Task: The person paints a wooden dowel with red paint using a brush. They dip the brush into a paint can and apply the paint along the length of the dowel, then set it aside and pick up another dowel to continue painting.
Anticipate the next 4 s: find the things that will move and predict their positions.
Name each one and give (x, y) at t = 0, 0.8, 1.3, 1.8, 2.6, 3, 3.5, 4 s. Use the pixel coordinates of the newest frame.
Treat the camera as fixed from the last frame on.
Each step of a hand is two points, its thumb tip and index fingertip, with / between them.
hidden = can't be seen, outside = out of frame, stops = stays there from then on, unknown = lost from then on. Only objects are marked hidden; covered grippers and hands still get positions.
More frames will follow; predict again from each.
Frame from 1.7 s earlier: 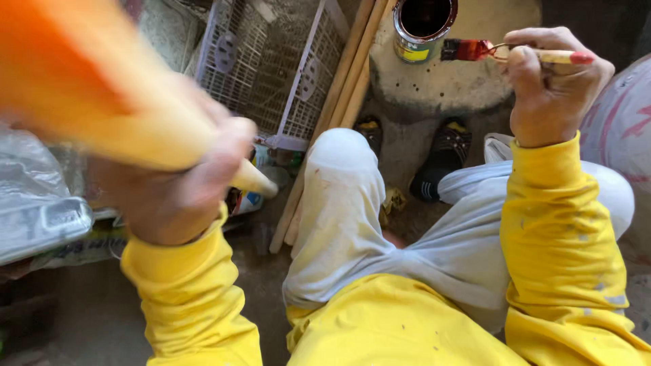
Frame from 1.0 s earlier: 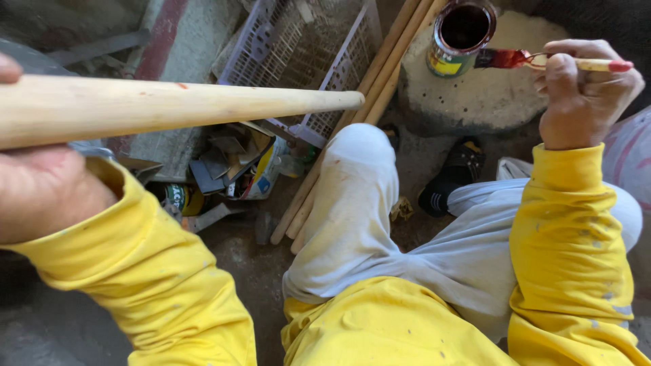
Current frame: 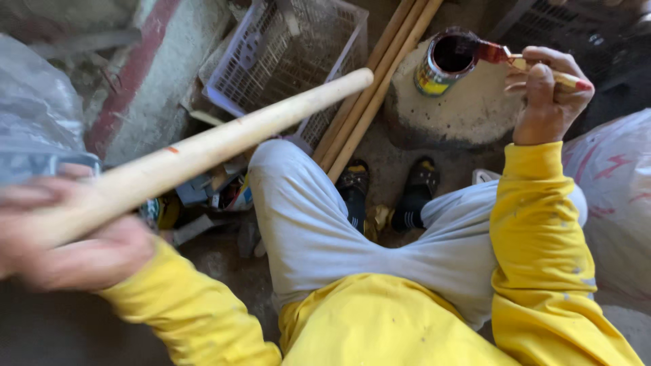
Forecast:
long pale wooden dowel: (163, 171) (186, 163) (186, 156) (182, 162) (190, 171) (188, 167) (181, 153) (176, 202)
paintbrush with red-tipped wooden handle: (521, 63) (495, 50) (478, 44) (434, 53) (485, 76) (495, 72) (445, 87) (442, 115)
left hand: (35, 222)/(26, 203) (55, 179)/(54, 175) (60, 189)/(59, 188) (60, 194)/(58, 194) (50, 222)/(51, 222) (55, 222)/(52, 225) (33, 242)/(17, 218) outside/(15, 266)
right hand: (539, 69)/(532, 56) (505, 46)/(497, 43) (484, 37)/(479, 36) (428, 58)/(431, 55) (498, 70)/(493, 69) (503, 67)/(498, 63) (452, 110)/(442, 92) (469, 117)/(459, 108)

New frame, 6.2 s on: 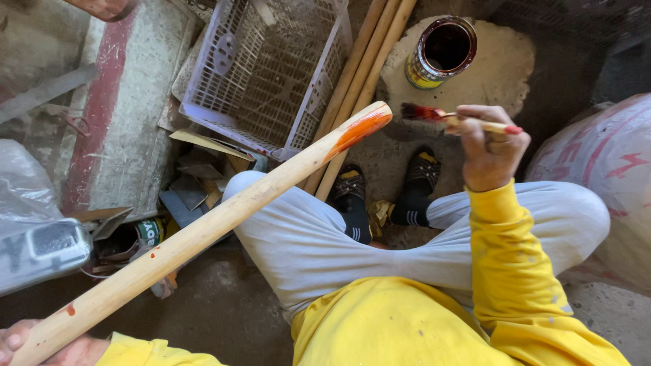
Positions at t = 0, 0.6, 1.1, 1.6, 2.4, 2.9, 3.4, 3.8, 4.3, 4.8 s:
long pale wooden dowel: (173, 252) (169, 244) (171, 240) (168, 239) (167, 233) (170, 244) (173, 240) (174, 239) (178, 189) (200, 124)
paintbrush with red-tipped wooden handle: (456, 120) (467, 111) (429, 124) (352, 168) (456, 143) (424, 132) (397, 134) (377, 151) (555, 79) (535, 84)
left hand: (19, 343)/(25, 354) (4, 347)/(10, 339) (10, 333)/(9, 334) outside outside/(5, 358) (8, 350)/(12, 344) (2, 349)/(3, 345) (6, 330)/(4, 341) (16, 276)/(12, 283) (51, 169)/(42, 171)
right hand: (471, 117)/(464, 109) (475, 103)/(466, 98) (445, 124)/(437, 117) (373, 167)/(368, 156) (466, 147)/(459, 133) (432, 139)/(432, 127) (411, 134)/(403, 125) (394, 155)/(384, 146) (573, 81)/(562, 75) (554, 83)/(546, 76)

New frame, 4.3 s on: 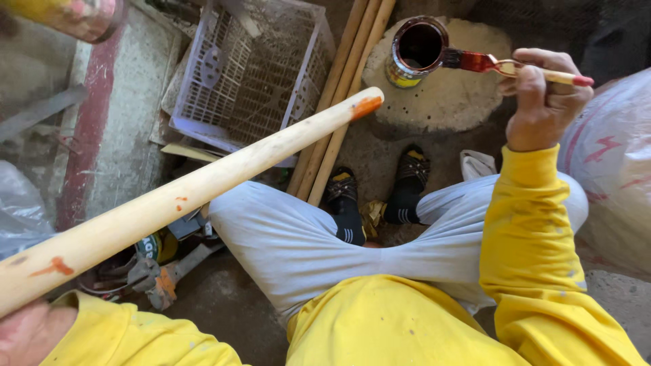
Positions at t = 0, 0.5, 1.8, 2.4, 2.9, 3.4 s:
long pale wooden dowel: (163, 203) (176, 137) outside outside outside outside
paintbrush with red-tipped wooden handle: (511, 68) (495, 75) (479, 57) (407, 15) (475, 33) (493, 47)
left hand: (1, 300)/outside (26, 190)/(18, 193) outside outside outside outside
right hand: (527, 69)/(517, 64) (511, 72)/(504, 66) (489, 53)/(484, 46) (401, 19)/(406, 15) (484, 25)/(480, 22) (500, 43)/(498, 38)

